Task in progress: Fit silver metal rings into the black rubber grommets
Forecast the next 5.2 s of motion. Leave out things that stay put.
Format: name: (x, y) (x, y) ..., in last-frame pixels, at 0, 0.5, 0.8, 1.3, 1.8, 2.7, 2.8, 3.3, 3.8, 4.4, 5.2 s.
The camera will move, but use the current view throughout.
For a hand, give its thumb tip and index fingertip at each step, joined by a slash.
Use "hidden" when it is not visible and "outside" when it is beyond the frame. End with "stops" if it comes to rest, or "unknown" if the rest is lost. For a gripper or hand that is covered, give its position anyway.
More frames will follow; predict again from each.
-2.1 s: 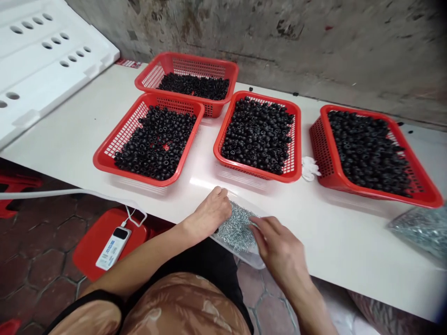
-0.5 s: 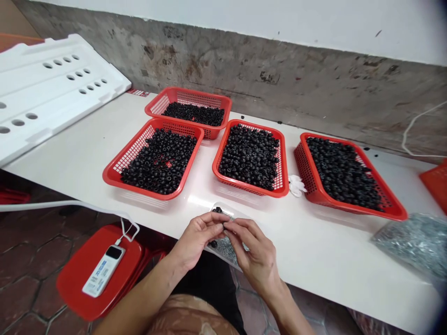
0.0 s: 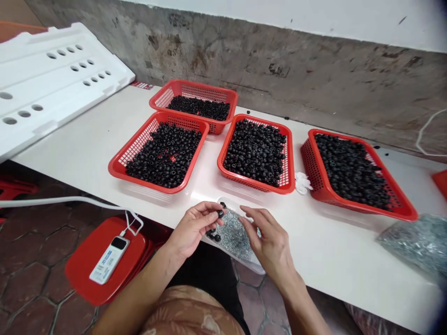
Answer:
black rubber grommet: (220, 214) (215, 218) (217, 219) (218, 219) (218, 219) (230, 222) (231, 224) (234, 225) (236, 227) (237, 234) (241, 245)
left hand: (222, 214)/(222, 208) (217, 216)/(217, 214) (218, 217)/(220, 215) (219, 215)/(221, 214) (219, 217)/(221, 215) (232, 219)/(233, 224) (231, 219)/(234, 226) (236, 229)/(233, 212) (238, 230)/(234, 214) (238, 236)/(238, 240) (249, 250)/(253, 252)
right hand: (245, 219)/(240, 207) (229, 211)/(224, 209) (231, 212)/(227, 211) (235, 212)/(229, 211) (225, 211)/(225, 211) (237, 227)/(227, 218) (239, 229)/(226, 220) (244, 229)/(234, 222) (237, 232)/(234, 219) (233, 236)/(231, 226) (238, 256)/(235, 250)

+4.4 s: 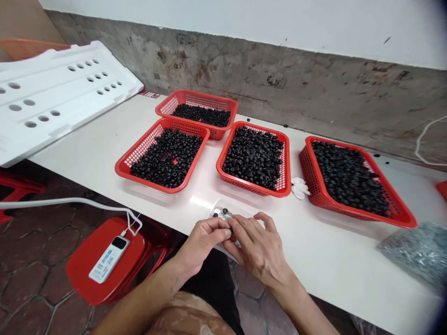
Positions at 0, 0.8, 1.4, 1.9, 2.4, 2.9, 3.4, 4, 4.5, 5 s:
black rubber grommet: (231, 231) (235, 241) hidden hidden hidden hidden hidden hidden hidden hidden
black rubber grommet: (225, 211) (225, 211) (225, 211) (225, 210) (220, 218) (223, 220) hidden hidden (233, 225) (230, 224)
small silver metal ring: hidden hidden hidden hidden (222, 215) (226, 216) hidden hidden (233, 226) (232, 230)
left hand: (232, 233)/(232, 236) (241, 245)/(246, 248) (211, 221)/(216, 216) (212, 226)/(216, 216) (221, 223)/(223, 213) (225, 222)/(225, 213) (225, 223)/(224, 214) (226, 219)/(223, 216) (233, 226)/(230, 218) (232, 226)/(230, 219)
right hand: (227, 232)/(226, 223) (231, 251)/(229, 246) (240, 199)/(239, 201) (233, 213)/(230, 214) (219, 221)/(222, 230) (226, 223)/(222, 222) (228, 231)/(222, 220) (227, 230)/(224, 220) (238, 228)/(232, 225) (238, 236)/(234, 231)

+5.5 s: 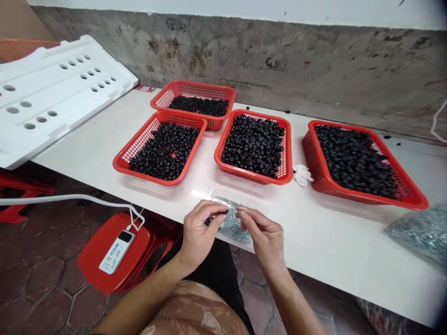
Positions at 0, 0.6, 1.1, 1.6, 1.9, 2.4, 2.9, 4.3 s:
black rubber grommet: (227, 213) (226, 214) (228, 214) (236, 219) (234, 222) (212, 204) (203, 210) (231, 219)
small silver metal ring: (237, 210) (229, 214) hidden hidden hidden hidden hidden hidden
left hand: (224, 216)/(228, 210) (228, 219)/(227, 207) (228, 219)/(229, 208) (232, 221)/(239, 215) (232, 222)/(236, 218) (212, 207)/(212, 200) (203, 211)/(201, 207) (232, 222)/(232, 208)
right hand: (240, 213)/(235, 209) (235, 217)/(227, 212) (232, 224)/(230, 207) (238, 222)/(245, 212) (239, 228)/(250, 221) (252, 217)/(248, 215) (216, 208)/(213, 213) (235, 222)/(227, 215)

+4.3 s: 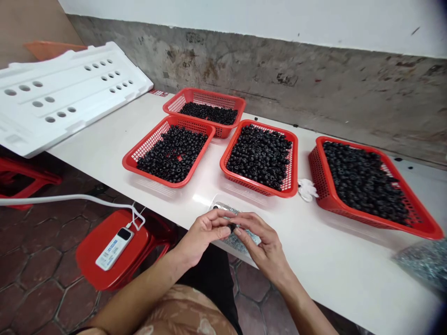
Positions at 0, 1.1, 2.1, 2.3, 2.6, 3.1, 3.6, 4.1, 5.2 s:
black rubber grommet: (233, 227) (235, 231) (233, 234) (232, 232) (231, 236) (230, 233) (230, 236) (228, 239) (232, 238)
left hand: (233, 230)/(235, 216) (238, 236)/(239, 232) (235, 237)/(234, 234) (234, 234)/(234, 234) (231, 238)/(236, 235) (231, 234)/(236, 231) (228, 235)/(234, 235) (229, 235)/(235, 237) (235, 242)/(239, 242)
right hand: (237, 230)/(229, 222) (232, 237)/(233, 224) (231, 245)/(232, 222) (237, 240)/(230, 225) (237, 237)/(228, 229) (233, 241)/(227, 226) (228, 238)/(224, 222) (224, 242)/(224, 223) (237, 242)/(225, 228)

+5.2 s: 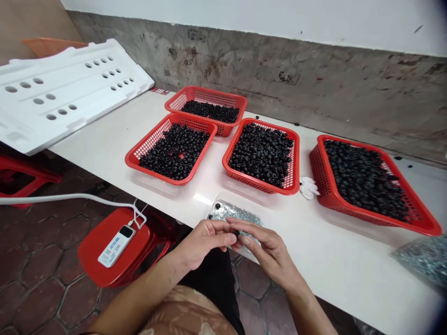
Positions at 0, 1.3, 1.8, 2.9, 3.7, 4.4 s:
left hand: (239, 238)/(243, 238) (234, 229)/(237, 232) (239, 237)/(240, 239) (240, 237)/(246, 242) (239, 245)/(240, 241) (237, 242)/(238, 240)
right hand: (241, 238)/(229, 224) (229, 236)/(227, 225) (232, 243)/(227, 227) (234, 244)/(234, 228) (239, 239)/(231, 235) (237, 238)/(230, 235)

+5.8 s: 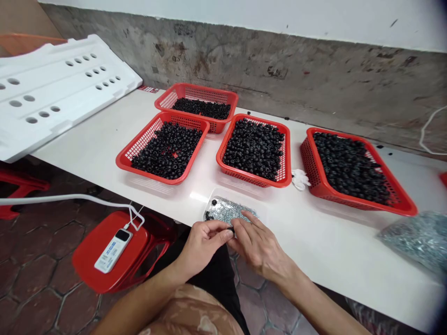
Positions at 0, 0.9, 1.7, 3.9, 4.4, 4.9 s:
black rubber grommet: (231, 230) (236, 231) hidden hidden hidden (198, 236)
left hand: (234, 232)/(238, 233) (237, 231)/(240, 235) (231, 228)/(236, 224) (192, 266)/(195, 261) (174, 263)/(183, 251) (197, 237)/(200, 229)
right hand: (229, 239)/(223, 229) (243, 230)/(229, 221) (236, 226)/(236, 237) unknown

